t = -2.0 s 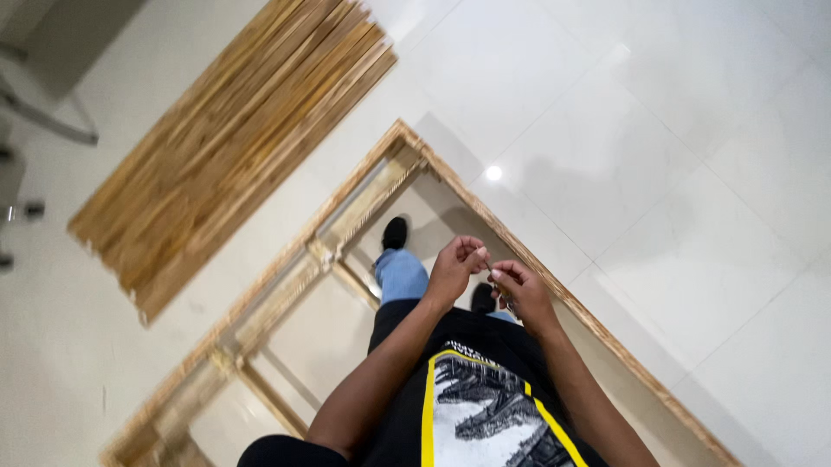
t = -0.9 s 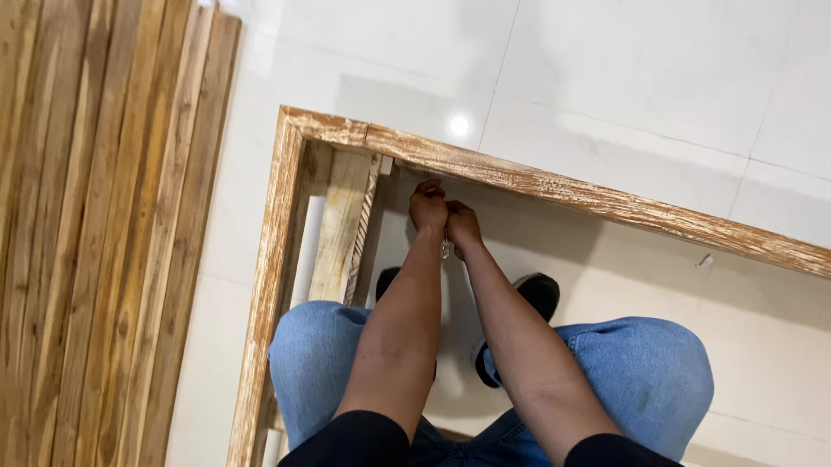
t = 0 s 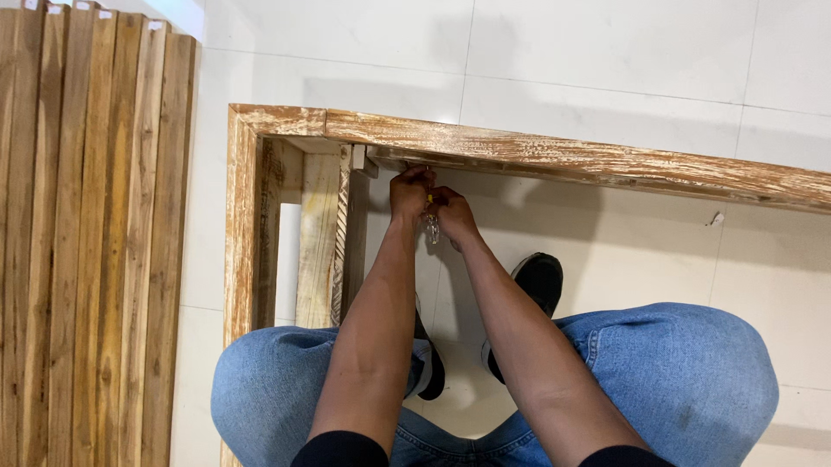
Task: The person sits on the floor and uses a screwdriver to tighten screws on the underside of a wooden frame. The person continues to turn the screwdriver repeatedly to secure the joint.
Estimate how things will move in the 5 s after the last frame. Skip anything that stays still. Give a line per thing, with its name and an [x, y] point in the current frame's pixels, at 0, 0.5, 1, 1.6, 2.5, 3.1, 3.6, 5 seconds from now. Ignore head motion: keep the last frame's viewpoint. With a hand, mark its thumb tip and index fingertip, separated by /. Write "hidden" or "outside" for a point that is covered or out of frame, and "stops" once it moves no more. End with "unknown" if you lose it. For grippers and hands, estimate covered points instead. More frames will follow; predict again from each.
clear-handled screwdriver with yellow band: [432, 224] [427, 225] [431, 229] [431, 216] [427, 192] [431, 215] [430, 219] [435, 213]
left hand: [431, 173]/[432, 167] [424, 170]/[429, 167] [434, 168]/[438, 167] [436, 173]/[432, 169] [429, 168]/[434, 169] [436, 189]/[432, 175] [436, 181]/[443, 177] [436, 169]/[435, 175]
right hand: [424, 207]/[423, 193] [426, 202]/[422, 191] [428, 212]/[425, 212] [435, 204]/[426, 195] [425, 193]/[432, 182] [430, 226]/[431, 209] [425, 226]/[429, 210] [432, 225]/[430, 212]

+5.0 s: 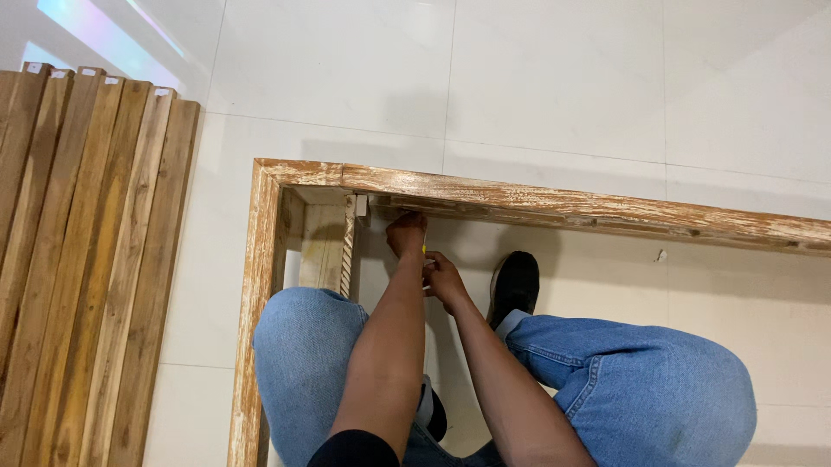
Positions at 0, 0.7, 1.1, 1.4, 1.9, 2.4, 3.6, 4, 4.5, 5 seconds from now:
clear-handled screwdriver with yellow band: [425, 257] [424, 261] [422, 264] [422, 254] [421, 249] [421, 247] [416, 270] [419, 239] [417, 244] [420, 252]
left hand: [421, 219]/[420, 225] [419, 214]/[418, 218] [414, 219]/[413, 226] [418, 218]/[424, 221] [418, 220]/[421, 214] [417, 217]/[420, 214] [418, 218]/[420, 217] [411, 215]/[418, 216] [402, 225]/[413, 226] [417, 223]/[413, 211]
right hand: [424, 268]/[420, 257] [420, 268]/[417, 257] [422, 273]/[419, 260] [422, 262]/[421, 250] [423, 259]/[423, 246] [423, 261]/[426, 246] [409, 266]/[416, 255] [431, 229]/[421, 243] [416, 223]/[413, 233] [420, 257]/[419, 246]

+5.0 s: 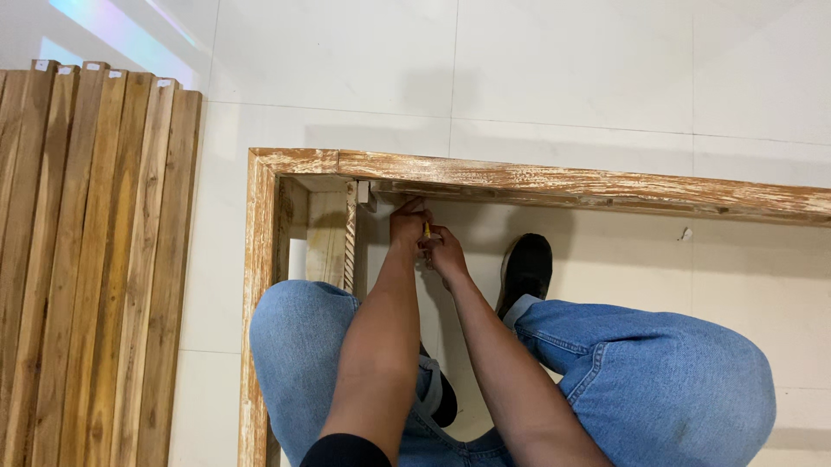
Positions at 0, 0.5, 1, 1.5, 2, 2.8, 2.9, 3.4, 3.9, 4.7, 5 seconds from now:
left hand: [424, 206]/[420, 193] [426, 207]/[422, 196] [425, 197]/[427, 198] [428, 201]/[427, 197] [424, 197]/[427, 195] [431, 212]/[428, 198] [429, 213]/[428, 199] [425, 202]/[425, 195] [428, 203]/[425, 199] [413, 208]/[421, 211] [410, 215]/[422, 216]
right hand: [426, 241]/[425, 229] [429, 249]/[430, 229] [432, 208]/[420, 220] [422, 245]/[420, 236] [421, 243]/[417, 242] [419, 246]/[415, 249] [419, 247]/[415, 248] [420, 254]/[425, 240] [416, 246]/[418, 229] [418, 208]/[412, 221] [412, 217]/[408, 227]

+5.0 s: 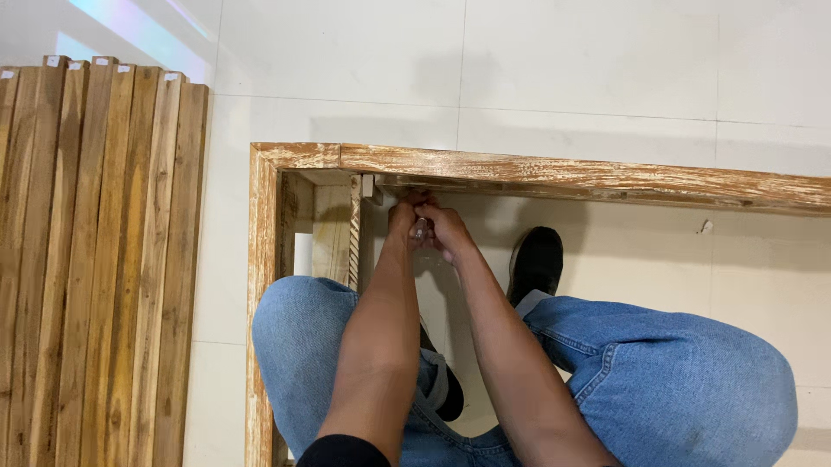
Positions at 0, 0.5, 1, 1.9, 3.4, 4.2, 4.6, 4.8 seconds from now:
left hand: [416, 209]/[429, 210] [433, 205]/[430, 191] [433, 196]/[426, 192] [425, 202]/[428, 196] [426, 199]/[426, 195] [429, 207]/[431, 203] stops
right hand: [417, 211]/[414, 221] [421, 234]/[424, 223] [423, 242]/[431, 226] [419, 227]/[417, 228] [428, 228]/[434, 207] [427, 243]/[427, 229] stops

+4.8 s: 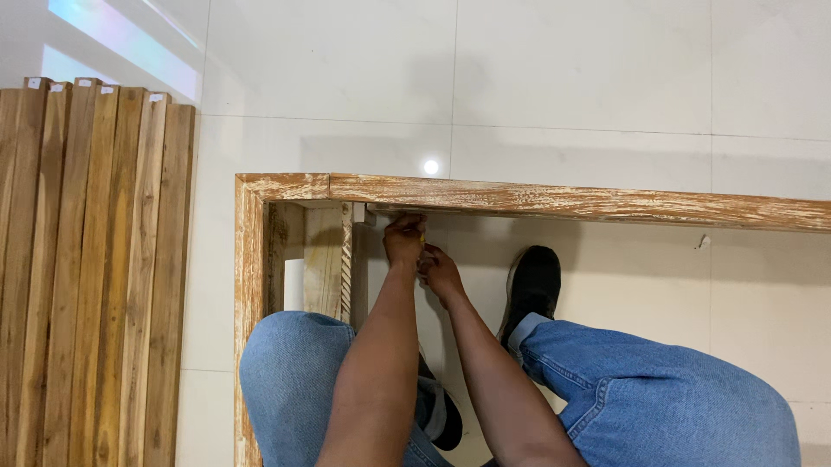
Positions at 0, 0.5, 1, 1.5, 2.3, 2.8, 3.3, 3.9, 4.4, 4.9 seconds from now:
clear-handled screwdriver with yellow band: [422, 248] [419, 254] [419, 246] [428, 265] [436, 274] [436, 276] [434, 278] [435, 290] stops
right hand: [422, 263]/[422, 246] [419, 244]/[414, 249] [414, 226]/[413, 234] [417, 249]/[411, 249] [429, 258]/[422, 257] [432, 263]/[425, 259] [430, 263]/[422, 261] stops

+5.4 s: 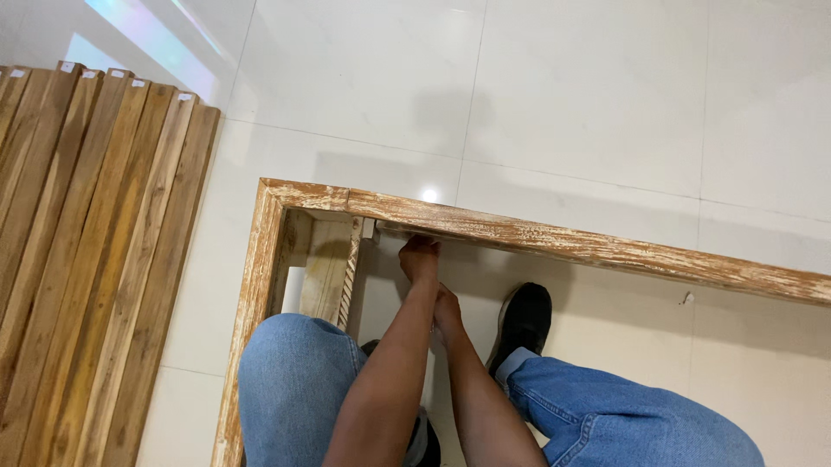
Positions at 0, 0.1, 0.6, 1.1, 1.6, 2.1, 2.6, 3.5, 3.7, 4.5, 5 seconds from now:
left hand: [432, 234]/[433, 236] [436, 233]/[433, 237] [434, 235]/[433, 242] [427, 237]/[431, 241] [415, 246]/[422, 242] [414, 257]/[423, 251] [421, 251]/[427, 246] [426, 234]/[429, 236] [424, 235]/[428, 234] [424, 246]/[432, 248] [431, 245]/[430, 234]
right hand: [432, 291]/[421, 288] [434, 290]/[423, 287] [435, 295]/[423, 289] [434, 298]/[422, 295] [428, 277]/[421, 270] [434, 272]/[425, 254] [435, 273]/[424, 256] [423, 279]/[417, 275] [421, 263]/[423, 260] [420, 276]/[430, 254] [426, 286]/[427, 262]

